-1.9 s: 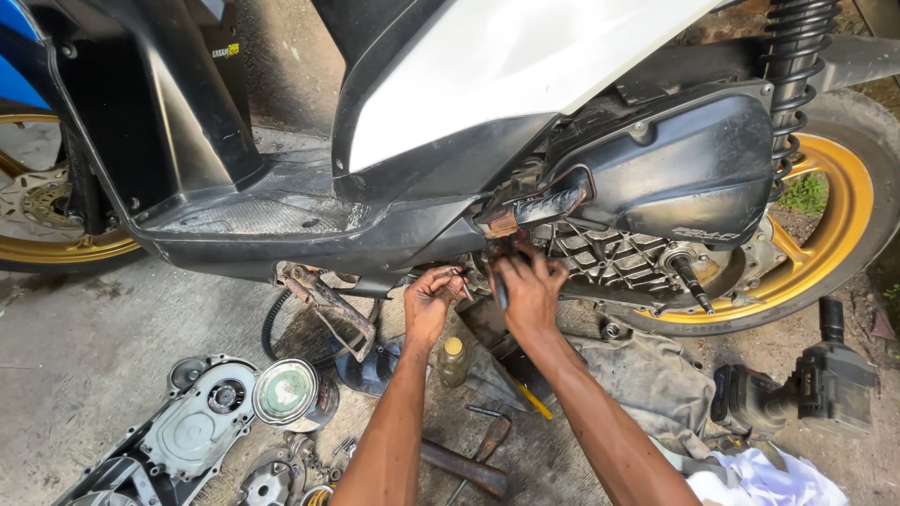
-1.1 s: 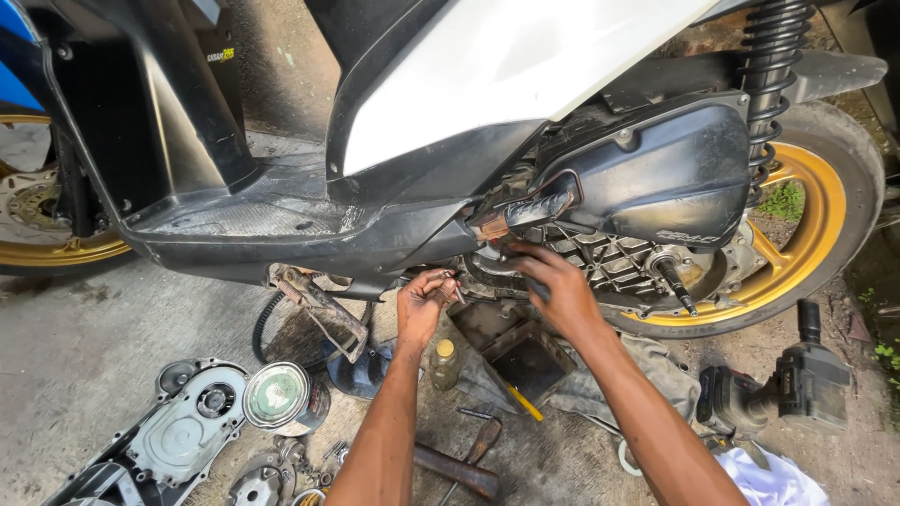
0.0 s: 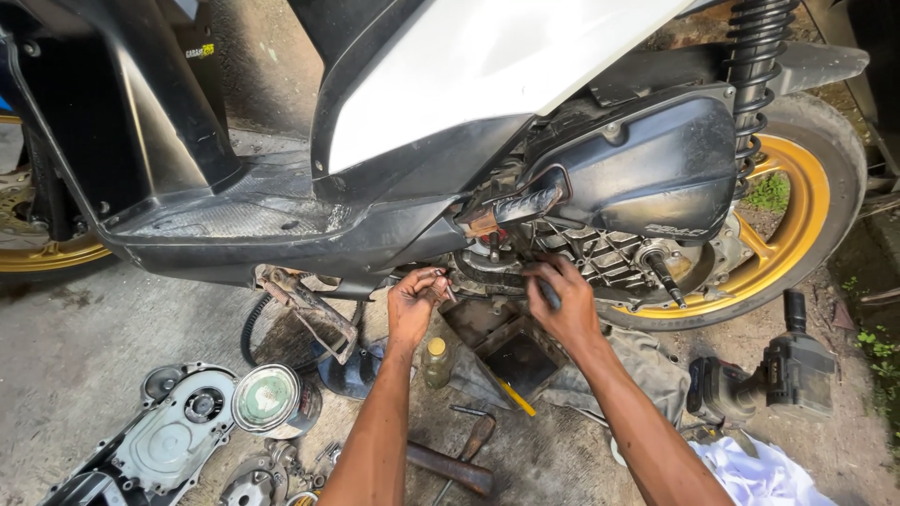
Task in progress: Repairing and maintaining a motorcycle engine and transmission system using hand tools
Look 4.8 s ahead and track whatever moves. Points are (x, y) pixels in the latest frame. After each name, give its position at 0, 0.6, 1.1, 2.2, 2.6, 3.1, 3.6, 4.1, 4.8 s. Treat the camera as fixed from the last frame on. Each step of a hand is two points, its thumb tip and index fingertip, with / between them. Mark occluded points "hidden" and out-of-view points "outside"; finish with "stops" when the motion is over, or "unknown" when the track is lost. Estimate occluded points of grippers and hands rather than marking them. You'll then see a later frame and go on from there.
dark-handled cleaning brush: (540, 278) (546, 276) (533, 276) (501, 276) (519, 273) (519, 278) (513, 272) (514, 271) (561, 267)
right hand: (531, 279)/(523, 275) (538, 276)/(531, 269) (530, 282)/(521, 274) (493, 273)/(502, 271) (513, 276)/(522, 267) (506, 272)/(511, 273) (504, 278)/(509, 269) (508, 261)/(507, 272) (554, 277)/(560, 269)

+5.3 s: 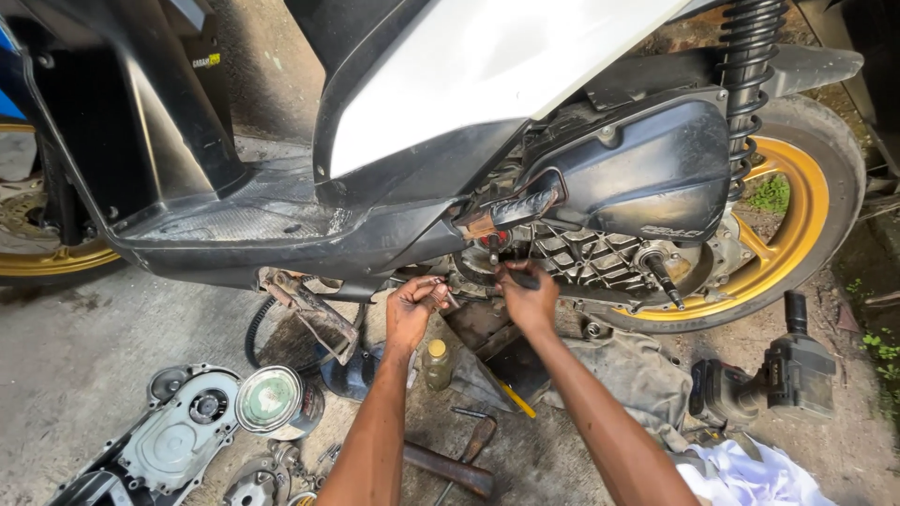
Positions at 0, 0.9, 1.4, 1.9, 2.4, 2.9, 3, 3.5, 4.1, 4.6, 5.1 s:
dark-handled cleaning brush: (506, 273) (559, 267) (554, 283) (553, 287) (564, 292) (547, 279) (544, 278) (585, 283) (557, 295) (645, 316) (597, 302)
right hand: (497, 267)/(503, 266) (550, 277)/(559, 266) (551, 299)/(549, 285) (555, 304)/(547, 293) (565, 307)/(554, 297) (542, 299)/(533, 291) (542, 299)/(533, 288) (581, 302)/(568, 290) (558, 315)/(546, 294) (639, 328)/(634, 309) (590, 308)/(585, 293)

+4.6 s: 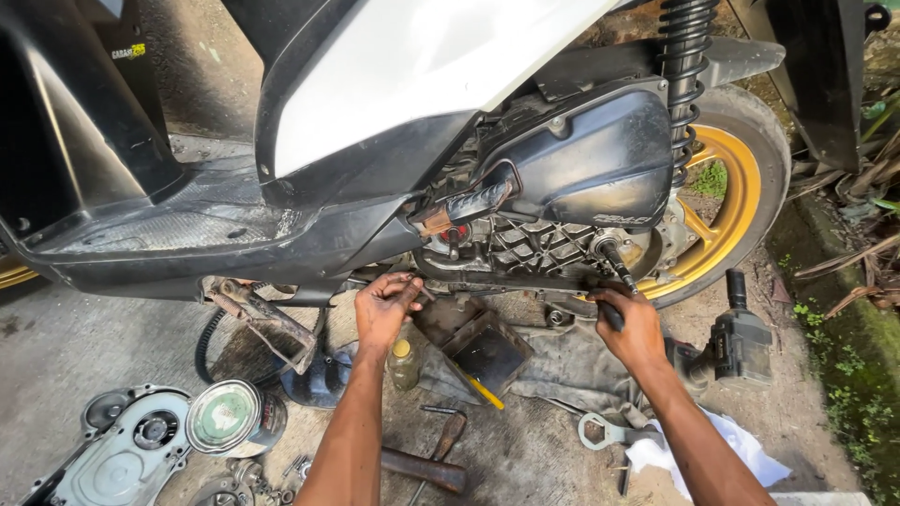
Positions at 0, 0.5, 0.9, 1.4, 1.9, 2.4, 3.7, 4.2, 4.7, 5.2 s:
dark-handled cleaning brush: (599, 302) (554, 292) (540, 294) (585, 288) (573, 292) (579, 291) (591, 273) (586, 286) (592, 288) (627, 294)
left hand: (418, 285)/(411, 279) (419, 283)/(412, 280) (421, 284)/(414, 281) (422, 285)/(415, 282) (424, 291)/(417, 286) (425, 294)/(417, 289) (469, 272)/(474, 267) (472, 268)/(477, 261) stops
right hand: (594, 314)/(589, 296) (548, 298)/(542, 284) (540, 304)/(535, 287) (575, 299)/(567, 285) (568, 301)/(560, 288) (578, 299)/(571, 291) (584, 279)/(585, 261) (580, 288)/(577, 272) (600, 310)/(591, 296) (622, 294)/(625, 288)

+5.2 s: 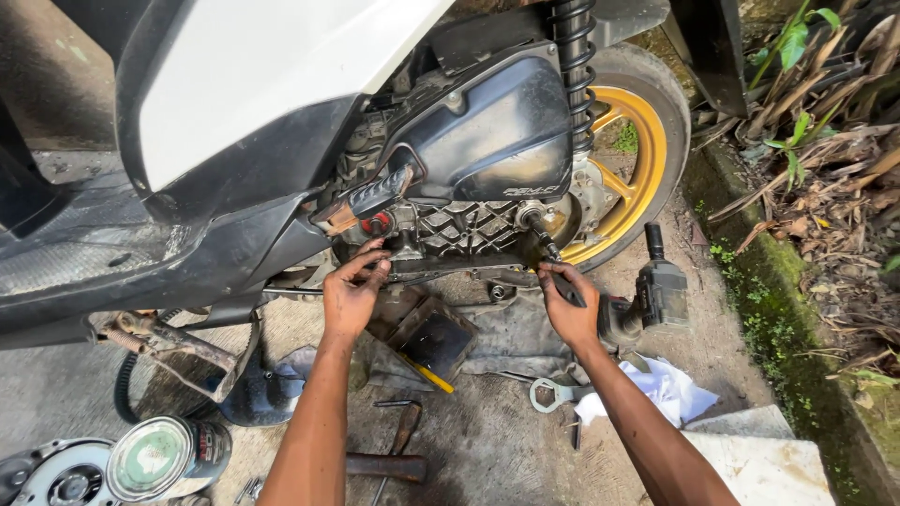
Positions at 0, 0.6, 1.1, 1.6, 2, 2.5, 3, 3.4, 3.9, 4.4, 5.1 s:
dark-handled cleaning brush: (548, 270) (582, 237) (587, 224) (570, 237) (583, 223) (571, 258) (581, 226) (538, 258) (589, 258) (567, 239) (580, 232)
right hand: (544, 271)/(546, 264) (567, 236)/(576, 224) (577, 231)/(583, 221) (577, 253)/(564, 237) (572, 229)/(576, 216) (584, 259)/(580, 253) (586, 227)/(586, 220) (545, 274)/(530, 256) (592, 245)/(586, 249) (565, 235)/(563, 224) (573, 238)/(569, 230)

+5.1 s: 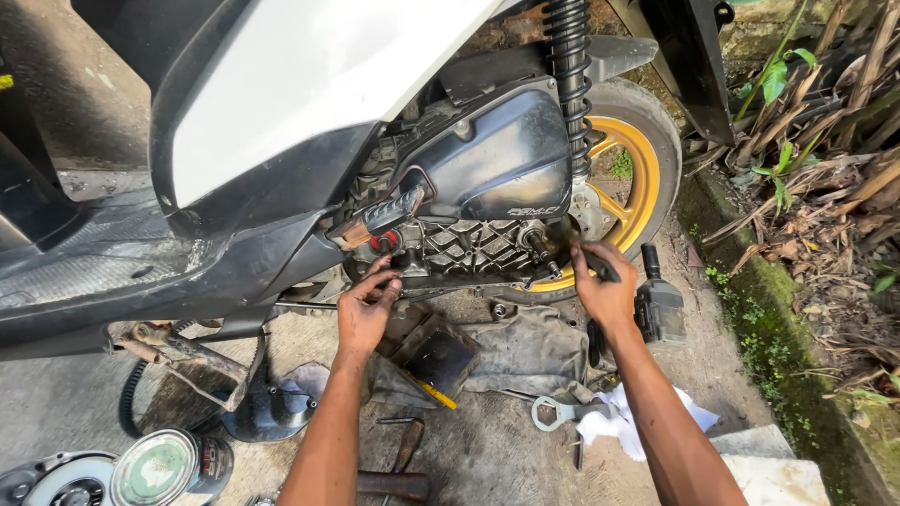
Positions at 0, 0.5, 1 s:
dark-handled cleaning brush: (579, 250) (577, 261) (568, 279)
right hand: (573, 256)/(569, 248) (570, 273)/(567, 267) (562, 279)/(563, 273)

